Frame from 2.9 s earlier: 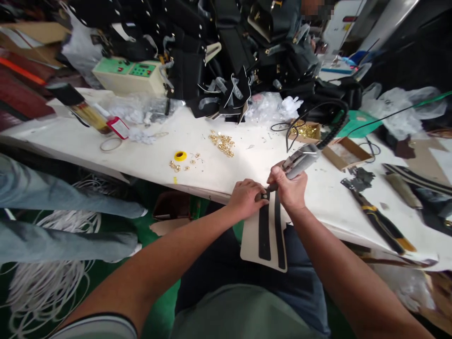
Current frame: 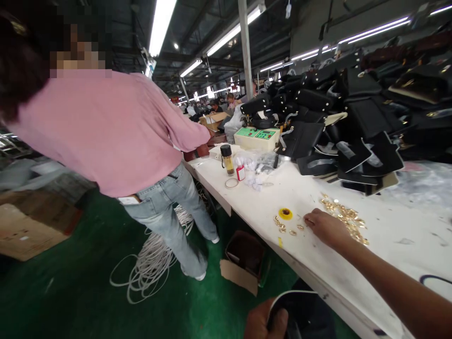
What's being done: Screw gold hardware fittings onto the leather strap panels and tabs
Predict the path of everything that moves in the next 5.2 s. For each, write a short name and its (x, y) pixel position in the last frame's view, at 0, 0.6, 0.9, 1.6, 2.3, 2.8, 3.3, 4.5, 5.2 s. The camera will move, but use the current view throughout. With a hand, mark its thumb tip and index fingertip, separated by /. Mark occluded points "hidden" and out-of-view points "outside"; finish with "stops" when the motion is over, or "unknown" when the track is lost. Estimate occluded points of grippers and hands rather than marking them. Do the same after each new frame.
black and beige leather panel with wrapped handle: outside (297, 335) outside outside outside outside outside outside outside
small gold ring fitting: hidden (333, 258) outside outside outside outside outside hidden hidden
right hand: (307, 218)/(307, 224) (335, 257)/(334, 255) outside outside outside outside outside outside outside

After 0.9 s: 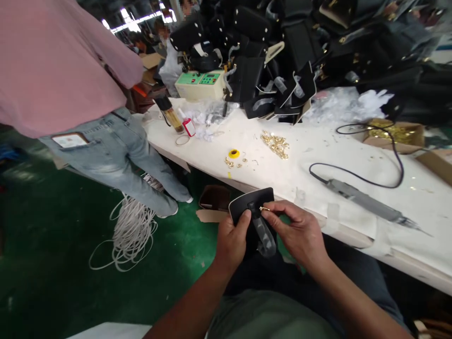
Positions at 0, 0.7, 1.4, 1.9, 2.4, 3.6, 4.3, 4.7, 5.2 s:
black and beige leather panel with wrapped handle: (256, 226) (293, 231) (301, 228) (300, 230) (304, 227) (329, 245) (326, 242) (320, 240) (320, 231)
small gold ring fitting: (263, 208) (299, 226) (305, 224) (296, 221) (298, 223) hidden hidden hidden hidden
left hand: (251, 210)/(254, 210) (289, 231)/(294, 233) (297, 236)/(304, 221) unknown
right hand: (264, 214)/(263, 211) (302, 233)/(299, 233) (307, 228)/(308, 230) (295, 245)/(297, 223) (302, 239)/(302, 225) (336, 223)/(332, 232) (333, 205)/(338, 213) (328, 207)/(339, 215) (322, 208)/(336, 216)

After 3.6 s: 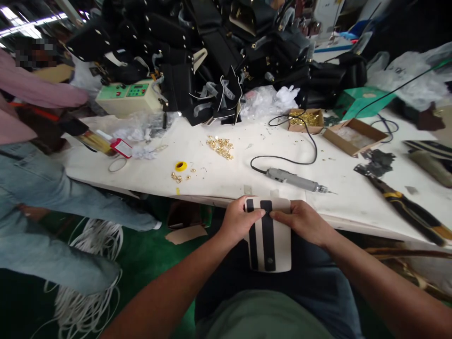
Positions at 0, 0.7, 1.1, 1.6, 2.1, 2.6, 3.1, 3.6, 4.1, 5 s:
black and beige leather panel with wrapped handle: (270, 235) (271, 231) (268, 231) (270, 220) (276, 232) (267, 232) (268, 233) (268, 232) (269, 233) (268, 235)
small gold screw: hidden hidden hidden hidden hidden hidden hidden hidden (325, 170) (268, 195)
left hand: (264, 212)/(260, 206) (266, 197)/(265, 190) (265, 198)/(264, 190) (269, 206)/(261, 187) (273, 208)/(270, 199) (267, 199)/(268, 193) (266, 199)/(268, 193) (270, 202)/(268, 194) stops
right hand: (271, 213)/(272, 221) (270, 195)/(276, 201) (269, 197)/(278, 202) (269, 199)/(280, 202) unknown

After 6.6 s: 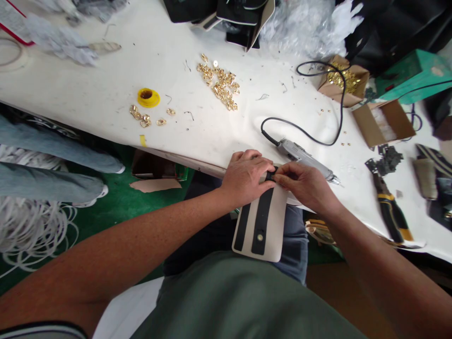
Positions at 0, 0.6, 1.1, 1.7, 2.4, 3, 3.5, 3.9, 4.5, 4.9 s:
grey corded electric screwdriver: (307, 160) (307, 160) (302, 161) (391, 142) (367, 153) (365, 148) (370, 151) (372, 152) (374, 155) (372, 160)
right hand: (275, 176)/(277, 180) (271, 176)/(279, 179) (298, 166)/(299, 161) (385, 149)/(343, 148) (312, 152)/(311, 170) (298, 154)/(299, 169) (300, 160)/(298, 170) unknown

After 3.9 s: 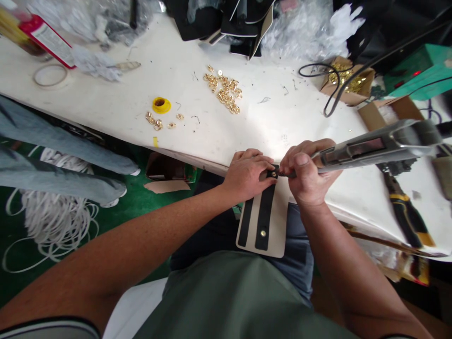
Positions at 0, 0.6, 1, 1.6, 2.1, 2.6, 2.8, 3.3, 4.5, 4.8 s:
grey corded electric screwdriver: (359, 142) (360, 144) (366, 151) (355, 146) (391, 150) (303, 148) (323, 157) stops
black and beige leather panel with wrapped handle: (263, 214) (263, 213) (263, 212) (263, 213) (263, 211) (261, 206) (261, 212) (267, 202) (268, 248) (268, 250)
left hand: (274, 180)/(275, 172) (274, 179)/(274, 172) (275, 181)/(274, 171) (275, 181)/(274, 171) (274, 181)/(273, 171) (266, 179)/(270, 170) (266, 178)/(263, 171) (276, 204)/(270, 182) (272, 212)/(274, 202) (270, 214)/(273, 207)

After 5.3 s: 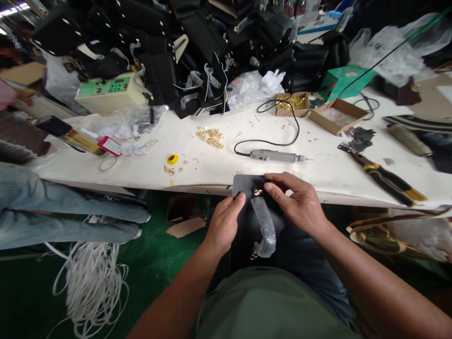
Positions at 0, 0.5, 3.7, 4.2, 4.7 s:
right hand: (268, 186)/(265, 180) (270, 200)/(270, 207) outside (329, 159)/(323, 165) (256, 139)/(260, 143)

